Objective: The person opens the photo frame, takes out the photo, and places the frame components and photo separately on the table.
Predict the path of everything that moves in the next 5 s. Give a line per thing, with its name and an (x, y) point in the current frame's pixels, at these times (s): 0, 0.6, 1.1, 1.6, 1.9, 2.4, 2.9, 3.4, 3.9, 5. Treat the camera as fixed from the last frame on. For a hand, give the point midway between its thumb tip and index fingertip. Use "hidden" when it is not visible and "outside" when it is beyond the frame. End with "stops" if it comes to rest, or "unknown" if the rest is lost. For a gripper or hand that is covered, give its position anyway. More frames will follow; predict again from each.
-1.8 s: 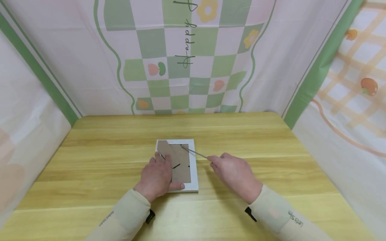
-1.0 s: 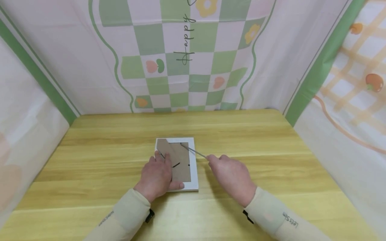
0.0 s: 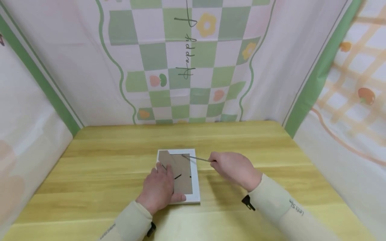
screwdriver with black and yellow handle: (211, 161) (211, 152) (210, 162) (207, 164) (207, 165) (206, 156) (205, 148) (202, 140) (203, 138) (207, 149)
right hand: (219, 164) (218, 153) (219, 164) (216, 166) (216, 167) (217, 162) (213, 150) (211, 141) (213, 138) (215, 151)

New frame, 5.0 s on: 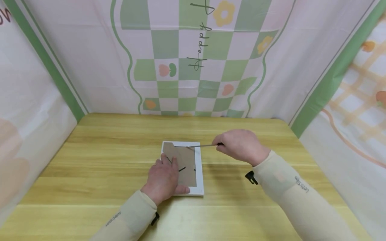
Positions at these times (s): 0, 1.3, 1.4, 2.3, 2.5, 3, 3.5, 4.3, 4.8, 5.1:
screwdriver with black and yellow handle: (215, 145) (208, 129) (208, 128) (218, 140) (220, 144) (220, 147) (217, 148) (219, 150) stops
left hand: (189, 174) (189, 174) (189, 174) (191, 176) (191, 176) (191, 176) (191, 177) (184, 180) (180, 176) (180, 177)
right hand: (224, 147) (222, 127) (222, 126) (229, 143) (232, 148) (230, 150) (227, 151) (229, 154) stops

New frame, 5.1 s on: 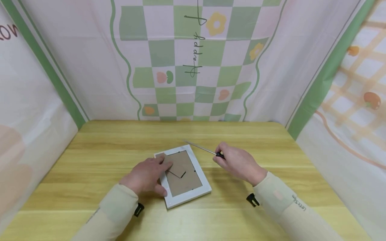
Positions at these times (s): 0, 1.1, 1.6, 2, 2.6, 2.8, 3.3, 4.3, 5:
screwdriver with black and yellow handle: (215, 153) (215, 155) (215, 156) (216, 156) (216, 157) (216, 157) (216, 157) (214, 165) (213, 170)
left hand: (177, 179) (185, 182) (186, 183) (184, 181) (185, 183) (184, 183) (184, 183) (188, 176) (190, 174)
right hand: (224, 157) (224, 158) (225, 159) (225, 159) (225, 159) (226, 159) (225, 159) (224, 168) (230, 173)

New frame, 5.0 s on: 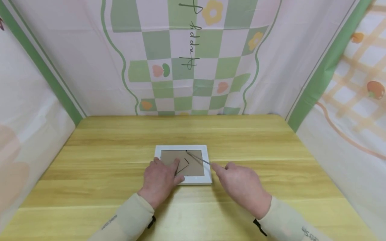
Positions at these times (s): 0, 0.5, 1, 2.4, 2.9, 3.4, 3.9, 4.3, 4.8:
screwdriver with black and yellow handle: (212, 165) (209, 169) (206, 168) (209, 144) (212, 158) (208, 164) (205, 160) (206, 155) (207, 147)
right hand: (229, 168) (224, 172) (222, 171) (218, 143) (224, 160) (224, 166) (222, 164) (222, 161) (215, 149)

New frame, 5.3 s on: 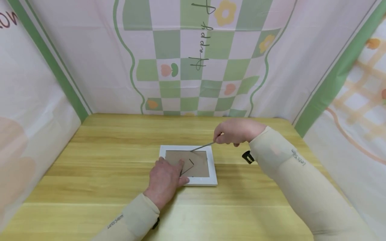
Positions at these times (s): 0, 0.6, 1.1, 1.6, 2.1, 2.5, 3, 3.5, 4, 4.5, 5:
screwdriver with black and yellow handle: (214, 142) (215, 135) (216, 136) (221, 148) (220, 147) (218, 140) (215, 134) (215, 130) (216, 131) (223, 134) (232, 130)
right hand: (224, 143) (226, 134) (227, 135) (230, 151) (231, 148) (229, 141) (227, 132) (227, 128) (228, 128) (235, 134) (241, 132)

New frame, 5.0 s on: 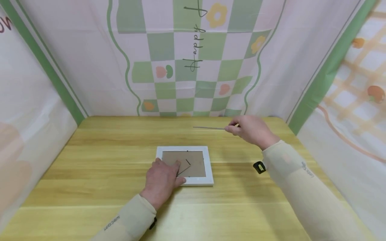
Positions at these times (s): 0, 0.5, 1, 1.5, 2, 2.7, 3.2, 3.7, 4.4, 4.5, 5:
screwdriver with black and yellow handle: (226, 129) (245, 133) (256, 140) (262, 149) (263, 153) stops
left hand: (190, 172) (190, 172) (190, 172) (190, 172) (190, 172) (190, 172) (188, 171) (179, 163) (181, 156) (181, 158) (181, 163)
right hand: (235, 130) (254, 133) (267, 145) (276, 156) (277, 160) (275, 157) (247, 150) (222, 165) (206, 181) (206, 180) (210, 179)

